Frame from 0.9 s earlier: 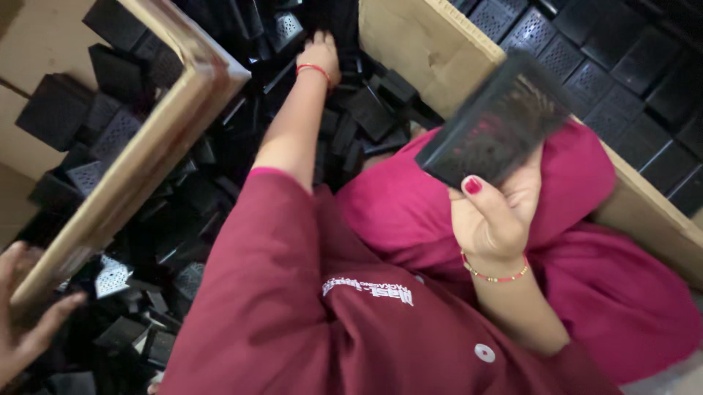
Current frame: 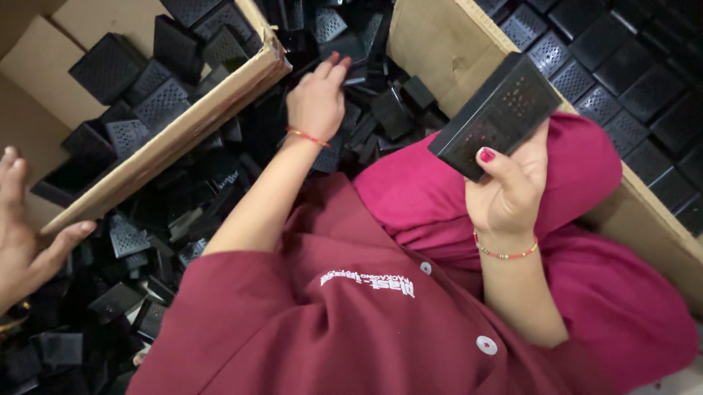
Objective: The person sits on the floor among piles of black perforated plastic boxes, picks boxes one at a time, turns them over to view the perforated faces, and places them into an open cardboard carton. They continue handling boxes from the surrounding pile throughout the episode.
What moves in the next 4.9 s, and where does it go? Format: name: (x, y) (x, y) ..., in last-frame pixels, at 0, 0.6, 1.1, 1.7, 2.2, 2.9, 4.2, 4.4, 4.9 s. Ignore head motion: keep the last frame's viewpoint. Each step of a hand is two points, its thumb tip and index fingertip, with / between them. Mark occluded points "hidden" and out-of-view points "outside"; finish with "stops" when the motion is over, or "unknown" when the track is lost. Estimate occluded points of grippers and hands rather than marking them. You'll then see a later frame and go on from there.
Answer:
black perforated plastic box half: (497, 115) (457, 122) (466, 120) (452, 118) (443, 124) (439, 130) (428, 122) (431, 127) (141, 48)
black perforated plastic box lid: (348, 55) (395, 121) (428, 135) (428, 120) (427, 119) (423, 123) (419, 135) (424, 138) (137, 53)
left hand: (340, 81)/(350, 60) (407, 107)/(433, 78) (431, 134)/(438, 69) (444, 141)/(436, 66) (448, 140)/(437, 67) (446, 139)/(428, 66) (415, 116)/(402, 83) (434, 152)/(413, 81) (150, 58)/(123, 22)
right hand: (484, 157)/(522, 95) (463, 152)/(515, 92) (432, 166)/(498, 96) (457, 164)/(475, 101) (455, 165)/(472, 103) (425, 169)/(453, 99) (441, 155)/(461, 120) (418, 162)/(472, 112) (413, 168)/(476, 117)

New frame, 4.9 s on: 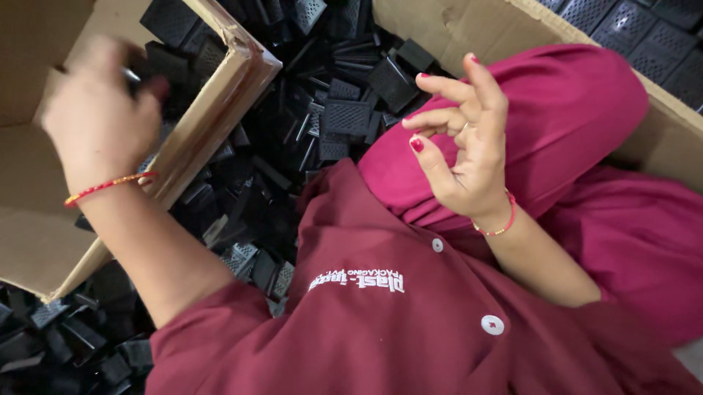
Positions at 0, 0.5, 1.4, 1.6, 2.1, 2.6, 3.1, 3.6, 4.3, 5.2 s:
black perforated plastic box half: (347, 117) (347, 117) (335, 88) (356, 87) (370, 98) (492, 53) (489, 73) (486, 53) (485, 95) (486, 71)
black perforated plastic box lid: hidden hidden hidden hidden hidden hidden hidden (315, 36) (449, 94) (452, 73)
left hand: (151, 85)/(119, 56) (364, 43)/(364, 36) (323, 92)/(312, 86) (346, 89)/(341, 74) (382, 151)/(383, 56) (355, 83)/(340, 39) outside (329, 61)/(290, 9) (447, 161)/(417, 31) (458, 143)/(456, 23)
right hand: (421, 138)/(476, 70) (438, 135)/(502, 68) (407, 154)/(430, 84) (392, 161)/(400, 87) (379, 161)/(394, 88) (484, 112)/(499, 49) (567, 125)/(485, 73) (494, 106)/(474, 49) (450, 165)/(478, 105) (485, 145)/(496, 71)

